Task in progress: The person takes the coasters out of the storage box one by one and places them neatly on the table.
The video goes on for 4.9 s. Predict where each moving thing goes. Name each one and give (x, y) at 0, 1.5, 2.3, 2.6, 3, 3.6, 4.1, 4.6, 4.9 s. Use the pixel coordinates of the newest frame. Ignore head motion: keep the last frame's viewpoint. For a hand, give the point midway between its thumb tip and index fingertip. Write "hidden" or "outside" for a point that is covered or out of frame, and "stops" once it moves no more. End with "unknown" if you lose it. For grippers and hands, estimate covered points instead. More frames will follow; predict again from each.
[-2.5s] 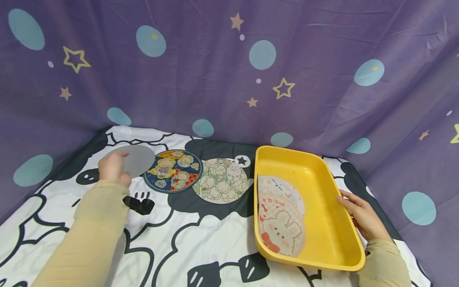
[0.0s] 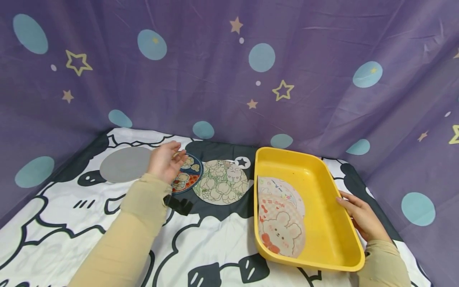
left hand: (173, 142) (203, 143) (220, 145) (229, 146) (239, 144) (256, 144) (268, 153) (276, 161) (279, 165)

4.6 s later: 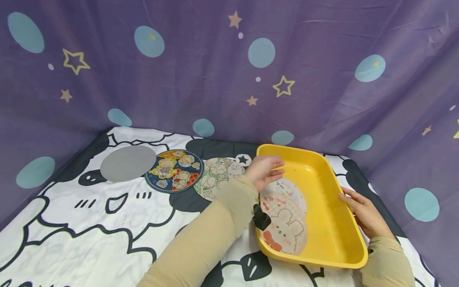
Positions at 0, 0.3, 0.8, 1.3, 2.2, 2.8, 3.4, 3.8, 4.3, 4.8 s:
left hand: (277, 159) (280, 163) (285, 171) (286, 178) (282, 182) (282, 195) (281, 202) stops

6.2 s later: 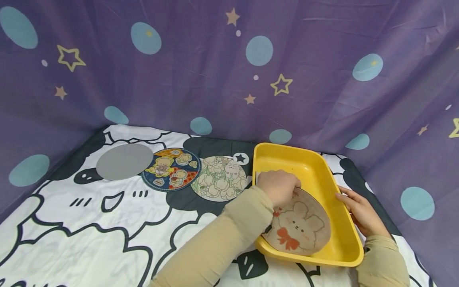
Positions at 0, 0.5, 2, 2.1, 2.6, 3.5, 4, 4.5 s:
pink rabbit coaster: (296, 222) (303, 207) (286, 189) (285, 185) (271, 180) (252, 180) (241, 183) (233, 186)
left hand: (288, 194) (283, 188) (256, 172) (254, 172) (241, 168) (222, 172) (213, 174) (204, 177)

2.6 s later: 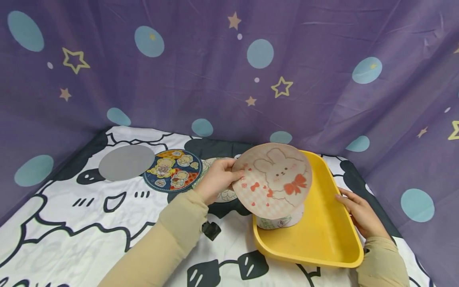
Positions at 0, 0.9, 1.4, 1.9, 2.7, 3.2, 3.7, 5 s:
pink rabbit coaster: (272, 181) (253, 181) (242, 184) (234, 187) (216, 193) (213, 200) (212, 212) (218, 227)
left hand: (241, 169) (223, 173) (214, 175) (206, 178) (191, 181) (189, 188) (192, 196) (200, 208)

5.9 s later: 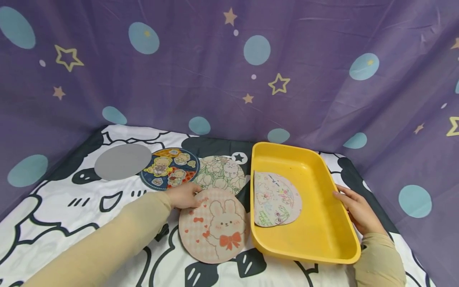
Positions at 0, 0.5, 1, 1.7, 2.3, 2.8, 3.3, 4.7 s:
left hand: (199, 203) (199, 204) (198, 205) (203, 195) (209, 187) (220, 179) (237, 170) (258, 167)

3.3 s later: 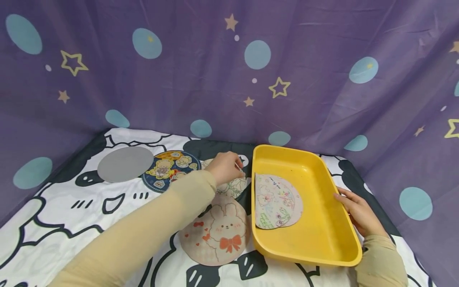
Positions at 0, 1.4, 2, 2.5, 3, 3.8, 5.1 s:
pale coaster with colorful doodles: (274, 202) (274, 202) (274, 202) (273, 202) (274, 201) (274, 201) (276, 189)
left hand: (238, 172) (259, 169) (256, 176) (254, 181) (257, 184) (262, 189) (260, 171)

